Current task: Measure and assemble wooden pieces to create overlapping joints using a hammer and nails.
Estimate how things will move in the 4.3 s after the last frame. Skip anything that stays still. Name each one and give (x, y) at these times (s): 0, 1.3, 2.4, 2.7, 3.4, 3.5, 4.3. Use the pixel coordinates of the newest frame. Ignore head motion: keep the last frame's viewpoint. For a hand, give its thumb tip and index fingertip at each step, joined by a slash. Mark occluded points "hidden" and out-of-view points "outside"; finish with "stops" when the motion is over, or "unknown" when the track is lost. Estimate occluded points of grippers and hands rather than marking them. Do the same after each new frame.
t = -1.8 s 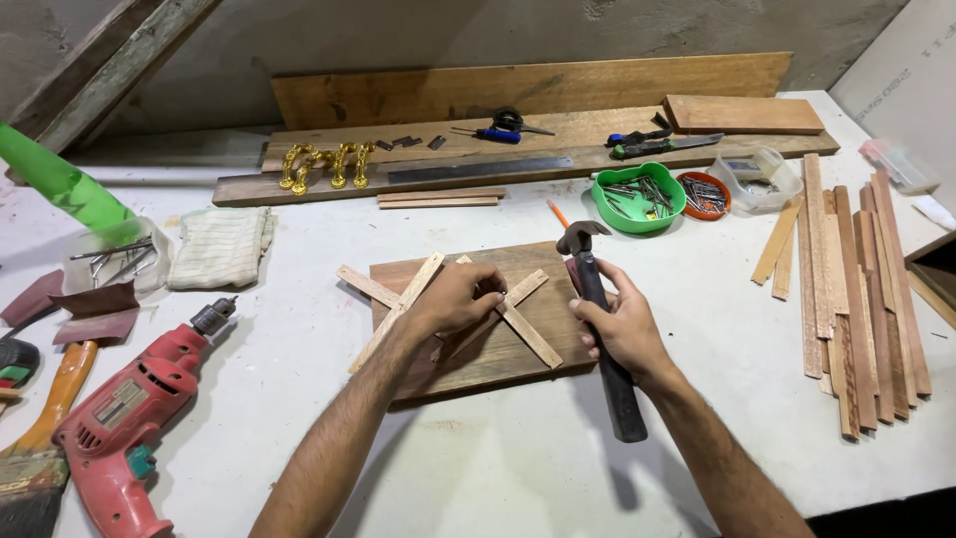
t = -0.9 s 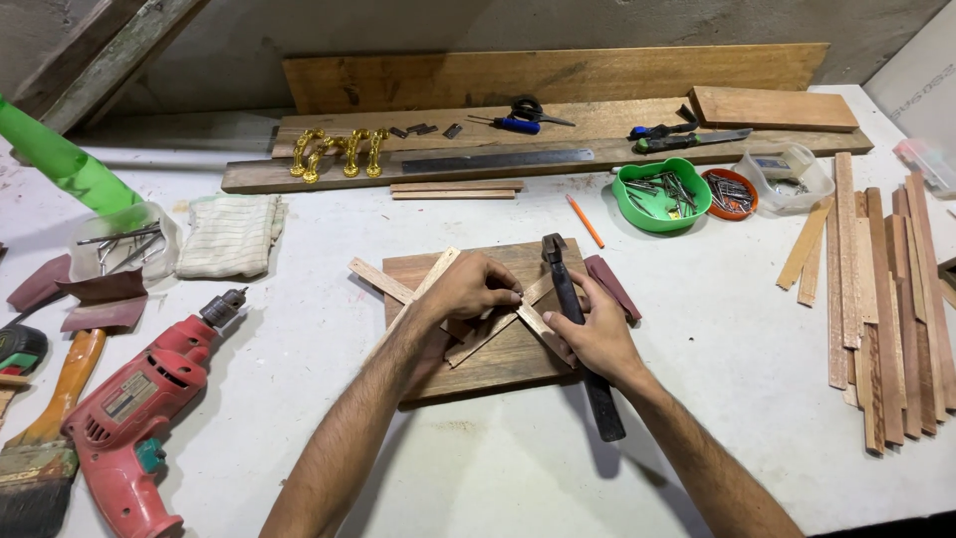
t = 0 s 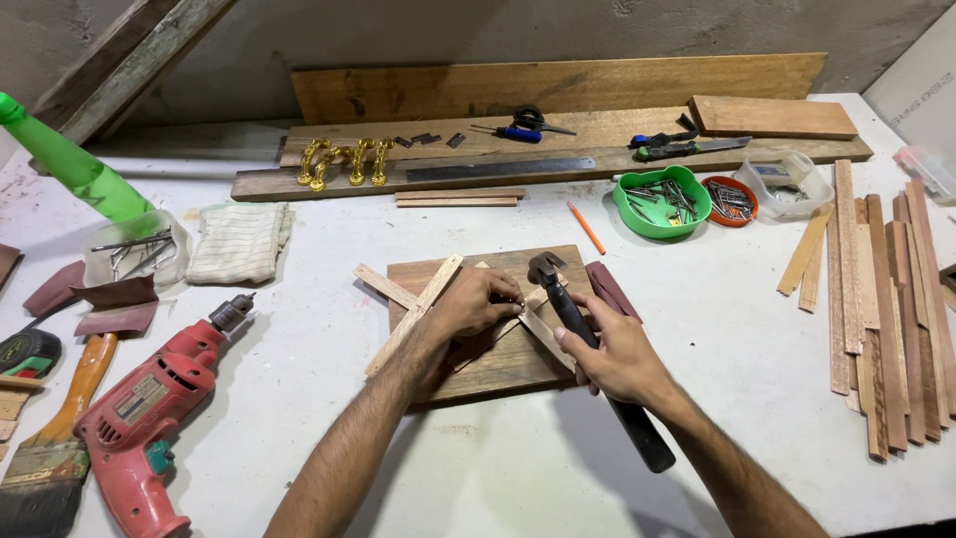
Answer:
claw hammer with black handle: (593, 351) (597, 363) (588, 369) (586, 364) (613, 351) (621, 354) (650, 345)
cross of two wooden strips: (524, 309) (521, 309) (515, 307) (514, 306) (524, 307) (525, 308) (527, 277)
left hand: (519, 313)/(522, 303) (516, 310)/(522, 297) (505, 296)/(501, 276) (505, 298)/(503, 277) (525, 320)/(527, 292) (524, 319)/(522, 302) (528, 271)/(519, 271)
right hand: (558, 333)/(570, 297) (559, 344)/(558, 326) (552, 337)/(550, 310) (553, 338)/(550, 305) (587, 327)/(582, 305) (595, 325)/(590, 310) (627, 317)/(634, 288)

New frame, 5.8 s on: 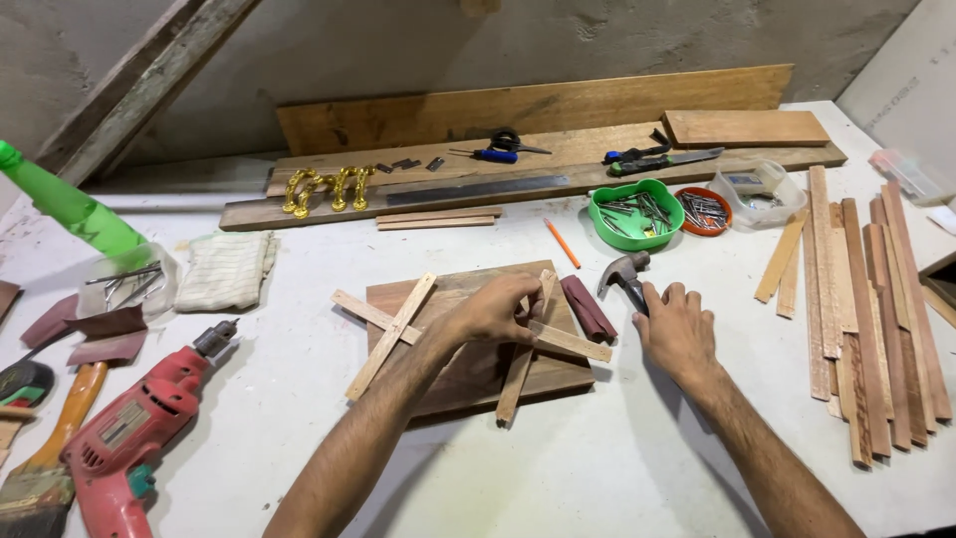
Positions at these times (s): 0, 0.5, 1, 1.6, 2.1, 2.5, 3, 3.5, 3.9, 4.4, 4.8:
cross of two wooden strips: (532, 332) (468, 326) (459, 295) (472, 267) (409, 265) (437, 210) (458, 198) (453, 204) (437, 212) (440, 220) (408, 215)
cross of two wooden strips: (396, 327) (396, 327) (369, 332) (349, 326) (304, 318) (317, 256) (336, 202) (319, 212) (303, 215) (296, 223) (296, 242)
left hand: (534, 339)/(531, 312) (459, 335)/(451, 297) (396, 336)/(371, 316) (355, 327)/(346, 276) (312, 319)/(323, 314) (322, 239)/(321, 251) (351, 211)/(347, 219) (352, 248)/(347, 201) (322, 235)/(323, 213) (319, 250)/(320, 228) (307, 256)/(294, 215)
right hand: (634, 317)/(643, 284) (487, 339)/(483, 320) (486, 304)/(474, 297) (481, 293)/(492, 247) (441, 265)/(424, 251) (448, 205)/(449, 201) (467, 198)/(476, 192) (459, 214)/(468, 216) (442, 225)/(450, 229) (443, 242)/(449, 246) (418, 236)/(410, 205)

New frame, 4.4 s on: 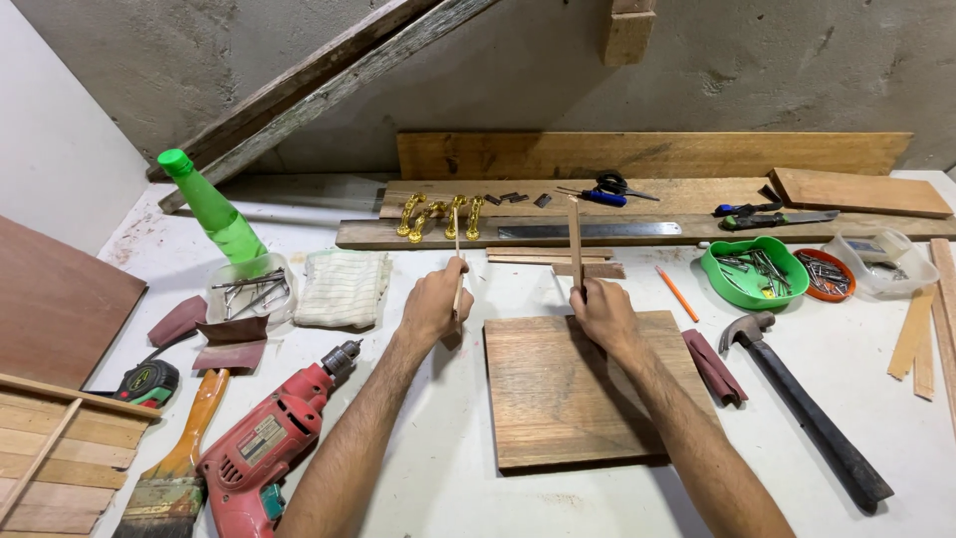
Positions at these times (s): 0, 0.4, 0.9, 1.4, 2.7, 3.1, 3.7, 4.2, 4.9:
cross of two wooden strips: (578, 271) (561, 266) (523, 262) (519, 262) (360, 323) (343, 353) (420, 383) (436, 389) (436, 389)
cross of two wooden strips: (457, 266) (454, 283) (437, 283) (442, 283) (347, 323) (347, 360) (394, 378) (408, 384) (409, 394)
left hand: (461, 291)/(462, 269) (446, 296)/(438, 253) (436, 280)/(443, 279) (440, 288)/(443, 282) (320, 325)/(337, 318) (315, 384)/(320, 376) (358, 435)/(337, 420) (459, 430)/(445, 408) (553, 380)/(508, 342)
right hand: (575, 292)/(577, 296) (561, 286)/(558, 255) (520, 274)/(516, 255) (517, 280)/(512, 259) (335, 359)/(335, 312) (321, 409)/(335, 352) (412, 414)/(419, 361) (503, 390)/(508, 339) (658, 376)/(696, 352)

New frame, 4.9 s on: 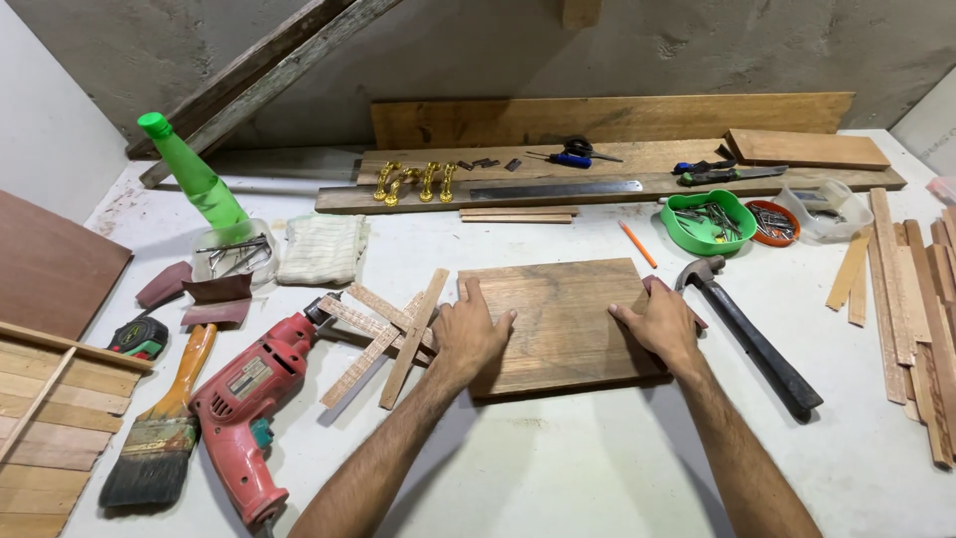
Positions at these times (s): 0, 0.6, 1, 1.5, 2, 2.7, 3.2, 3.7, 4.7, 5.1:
cross of two wooden strips: (415, 333) (415, 333) (415, 333) (415, 333) (415, 333) (415, 333) (415, 333) (415, 333) (422, 344) (435, 344)
thick rectangular wooden board: (562, 324) (546, 229) (429, 174) (362, 219) (372, 238) (363, 243) (372, 246) stops
left hand: (513, 316)/(472, 284) (485, 219)/(447, 184) (363, 171)/(298, 135) (296, 199)/(243, 177) (309, 219)/(279, 211) (294, 258)/(268, 242) (179, 369)/(147, 359) (193, 393)/(186, 406) (358, 373)/(342, 360) (385, 392)/(372, 379)
right hand: (610, 310)/(645, 289) (616, 222)/(641, 218) (503, 159)/(526, 151) (421, 196)/(442, 198) (425, 219)/(440, 225) (417, 232)/(447, 242) (243, 356)/(248, 324) (270, 415)/(210, 364) (407, 347)/(421, 329) (427, 342)/(442, 338)

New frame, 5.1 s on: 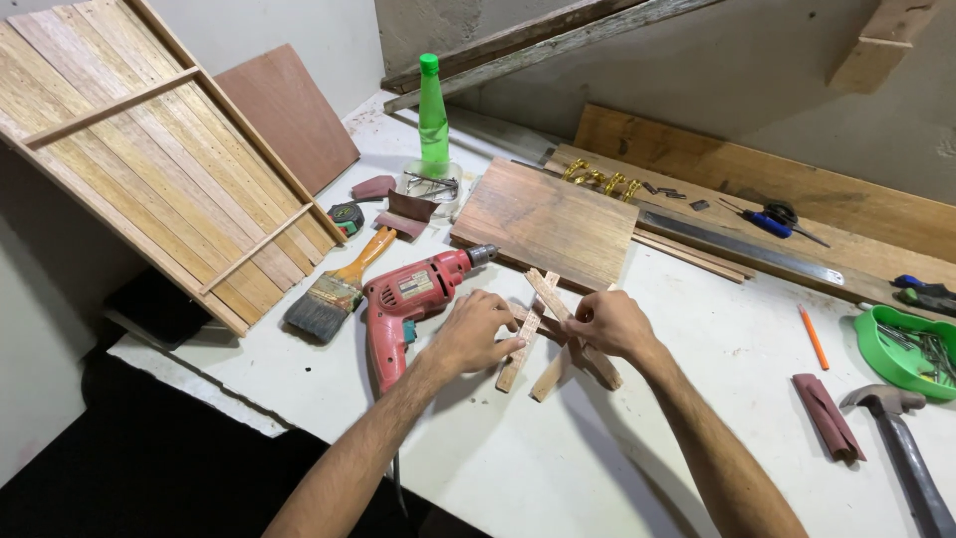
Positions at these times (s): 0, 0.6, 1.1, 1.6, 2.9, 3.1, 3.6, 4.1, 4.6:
cross of two wooden strips: (574, 332) (388, 230) (330, 208) (360, 197) (419, 239) (422, 237) (407, 235) (416, 250) hidden
slatted wooden panel: (152, 167) (152, 167) (166, 175) (268, 138) (337, 203) (340, 203) (328, 193) (317, 193) (352, 210)
left hand: (521, 347)/(512, 332) (259, 254)/(229, 243) (186, 238)/(156, 245) (217, 203)/(204, 187) (292, 235)/(298, 219) (293, 235)/(299, 219) (299, 226)/(299, 214) (315, 237)/(321, 209) (346, 256)/(352, 235)
right hand: (567, 327)/(580, 331) (389, 214)/(397, 225) (334, 190)/(338, 207) (356, 190)/(353, 214) (401, 202)/(402, 208) (400, 197)/(401, 209) (393, 186)/(394, 216) (398, 217)/(398, 207) (429, 227)/(434, 217)

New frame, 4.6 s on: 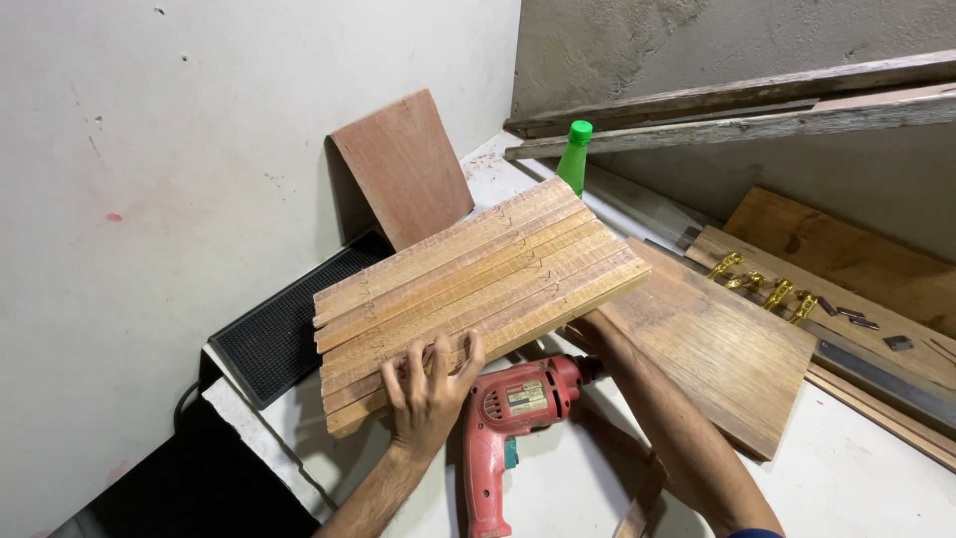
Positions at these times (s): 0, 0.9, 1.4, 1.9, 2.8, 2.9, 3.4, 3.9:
cross of two wooden strips: (654, 478) (654, 478) (654, 478) (654, 478) (654, 478) (654, 478) (647, 463) (592, 439)
slatted wooden panel: (471, 296) (445, 303) (446, 307) (443, 311) (457, 309) (454, 312) (457, 315) (441, 324)
left hand: (455, 354)/(470, 334) (441, 360)/(475, 327) (457, 360)/(483, 324) (450, 365)/(463, 337) (404, 400)/(379, 374) (402, 400)/(379, 376) (404, 399)/(392, 380) (394, 397)/(382, 381)
right hand: (533, 297)/(538, 282) (538, 322)/(529, 298) (551, 326)/(555, 315) (526, 343)/(533, 298) (540, 332)/(547, 288) (564, 344)/(569, 315) (631, 460)/(665, 441) (591, 434)/(611, 385)

